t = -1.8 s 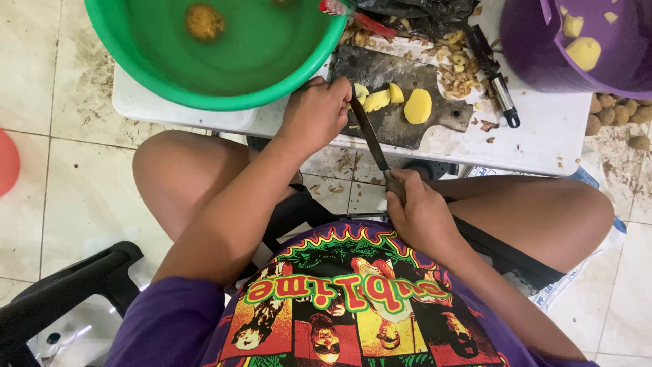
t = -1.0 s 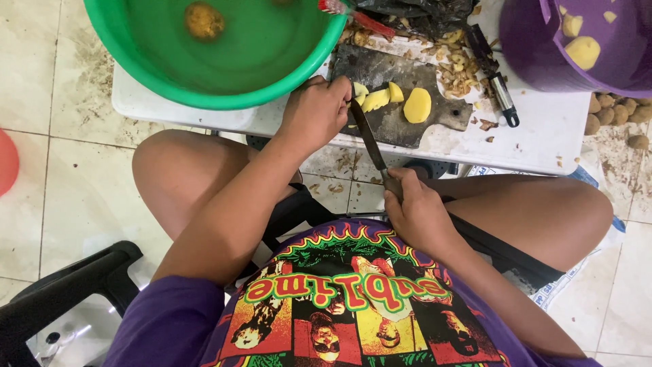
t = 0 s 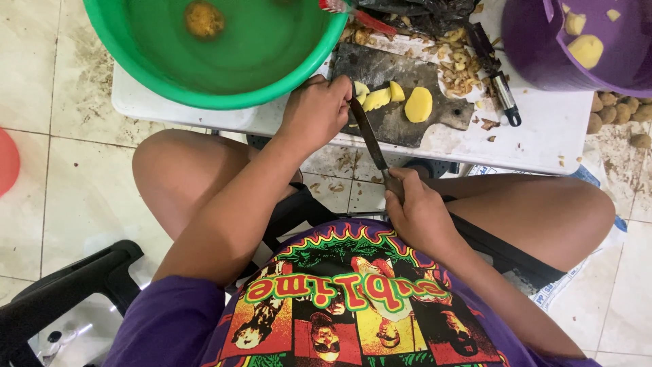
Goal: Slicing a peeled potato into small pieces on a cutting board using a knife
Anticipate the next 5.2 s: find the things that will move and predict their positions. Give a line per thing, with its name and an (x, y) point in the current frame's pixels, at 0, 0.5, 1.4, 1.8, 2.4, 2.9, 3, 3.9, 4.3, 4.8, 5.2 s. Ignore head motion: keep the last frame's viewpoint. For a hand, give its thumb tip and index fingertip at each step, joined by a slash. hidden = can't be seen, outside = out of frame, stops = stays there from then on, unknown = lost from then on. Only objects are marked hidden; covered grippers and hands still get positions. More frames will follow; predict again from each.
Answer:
kitchen knife: (375, 151) (376, 152) (401, 146) (412, 141) (407, 144) (385, 153) (384, 156) (380, 163) stops
left hand: (343, 109)/(343, 101) (344, 110)/(343, 100) (366, 126)/(367, 112) (362, 147)/(369, 142) (346, 108)/(345, 107) (336, 116)/(334, 111) (334, 115)/(330, 113) (337, 113)/(332, 119) (337, 114)/(331, 119) (333, 113)/(326, 120) (329, 113)/(321, 120)
right hand: (390, 193)/(392, 171) (390, 194)/(392, 174) (412, 194)/(420, 170) (416, 192)/(426, 168) (414, 194)/(422, 170) (401, 197)/(405, 175) (402, 199)/(403, 176) (396, 203)/(397, 180) stops

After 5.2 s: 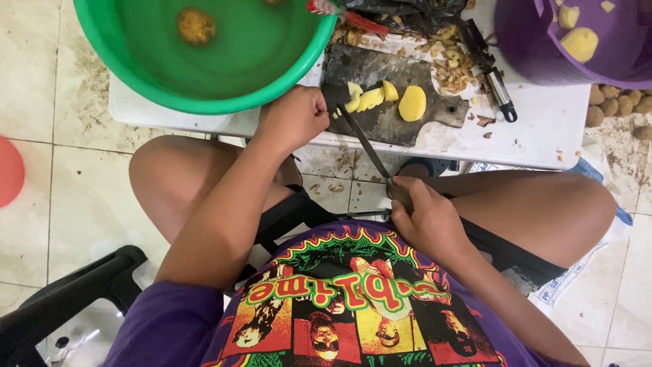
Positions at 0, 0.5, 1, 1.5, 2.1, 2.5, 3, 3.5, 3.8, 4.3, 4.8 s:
kitchen knife: (376, 161) (374, 167) (394, 156) (411, 160) (388, 145) (375, 136) (381, 135) (371, 134) stops
bunch of thin potato slices: (366, 99) (366, 99) (366, 99) (369, 100) (363, 98) (360, 98) (357, 94) stops
left hand: (323, 115)/(315, 122) (321, 112)/(317, 118) (335, 117)/(334, 116) (346, 116)/(365, 85) (345, 112)/(369, 82) (350, 111)/(366, 72) (341, 109)/(348, 74) (344, 110)/(348, 76) (336, 101)/(345, 75) (337, 102)/(347, 70) (336, 100)/(351, 72)
right hand: (394, 202)/(396, 180) (389, 206)/(392, 184) (416, 203)/(419, 179) (425, 208)/(426, 186) (400, 184)/(399, 166) (384, 175)/(385, 155) (394, 172)/(394, 154) (384, 170)/(383, 152) stops

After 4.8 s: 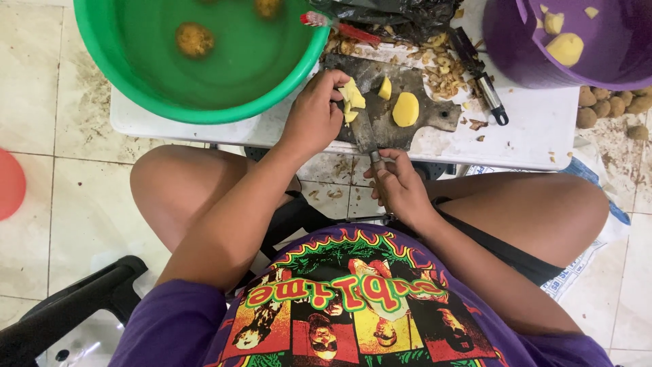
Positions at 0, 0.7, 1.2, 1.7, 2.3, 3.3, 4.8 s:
kitchen knife: (368, 140) (370, 138) (367, 142) (363, 143) (365, 142) (630, 62) (484, 92)
bunch of thin potato slices: (351, 97) (352, 95) (348, 98) (345, 98) (348, 97) (567, 21) (567, 21)
left hand: (332, 108)/(346, 81) (337, 119)/(332, 115) (339, 117)/(337, 120) (336, 121)/(332, 128) (339, 113)/(339, 114) (340, 119)/(348, 112) (386, 98)/(382, 77)
right hand: (385, 172)/(380, 156) (387, 171)/(383, 155) (384, 176)/(381, 158) (379, 177)/(376, 157) (384, 171)/(377, 156) (613, 122)/(631, 95) (487, 140)/(506, 118)

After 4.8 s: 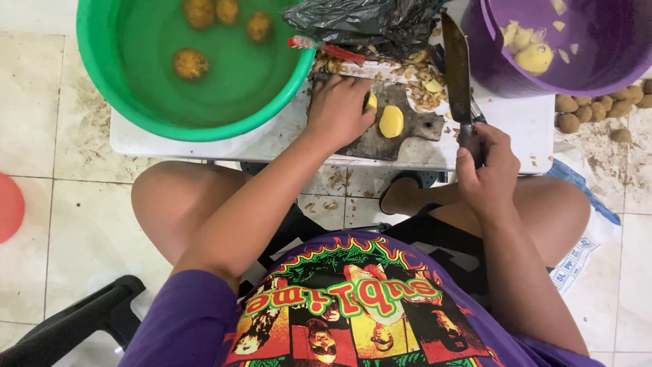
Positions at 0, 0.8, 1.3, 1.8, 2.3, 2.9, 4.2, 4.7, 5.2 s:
kitchen knife: (461, 102) (437, 116) (406, 133) (381, 152) (381, 155) (379, 163) (379, 157) (375, 162) (381, 167)
peeled potato wedge: (371, 101) (347, 115) (349, 114) (352, 111) (351, 111) (350, 111) (351, 111) (350, 110) (356, 110)
left hand: (372, 111)/(367, 92) (329, 110)/(353, 86) (345, 122)/(347, 109) (346, 117)/(345, 105) (347, 117)/(344, 107) (346, 117)/(345, 109) (346, 117)/(345, 108) (347, 115)/(346, 106) (347, 119)/(355, 106)
right hand: (468, 146)/(483, 125) (447, 157)/(462, 132) (419, 176)/(426, 148) (391, 191)/(395, 166) (394, 195)/(397, 174) (392, 201)/(394, 181) (391, 194)/(394, 173) (386, 201)/(389, 180) (395, 207)/(398, 187)

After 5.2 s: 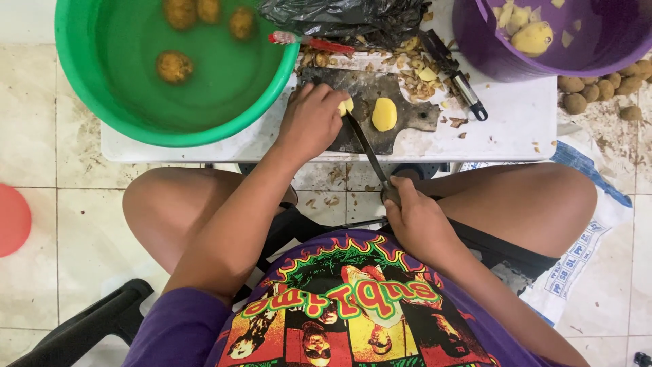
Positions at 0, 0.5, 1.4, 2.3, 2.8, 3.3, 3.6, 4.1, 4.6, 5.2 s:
right hand: (390, 203)/(392, 182) (389, 197)/(393, 174) (387, 193)/(388, 171) (378, 198)/(381, 177) (392, 208)/(395, 187) (395, 199)/(398, 176) (389, 194)/(390, 172) (387, 194)/(389, 171) (380, 193)/(383, 175) (386, 195)/(388, 174)

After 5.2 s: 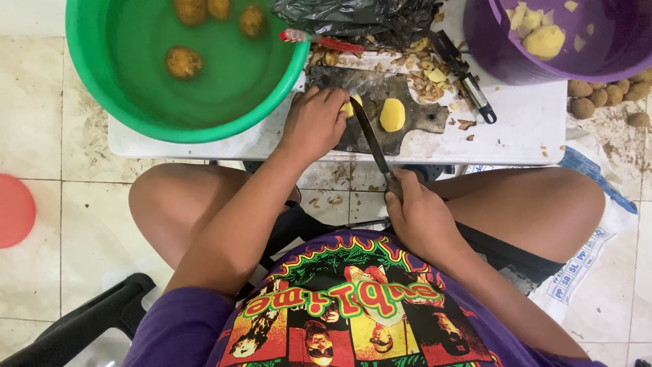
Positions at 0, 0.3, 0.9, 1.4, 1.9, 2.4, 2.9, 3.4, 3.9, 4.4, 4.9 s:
kitchen knife: (378, 155) (378, 155) (375, 155) (375, 159) (375, 159) (386, 166) (379, 154) (377, 155) (375, 156) (373, 159) (381, 167)
right hand: (393, 196)/(395, 175) (392, 196)/(394, 174) (385, 194)/(389, 172) (386, 195)/(389, 174) (389, 196)/(391, 174) (402, 211)/(406, 190) (394, 196)/(398, 174) (391, 196)/(395, 175) (388, 198)/(392, 176) (385, 198)/(389, 177) (397, 210)/(400, 188)

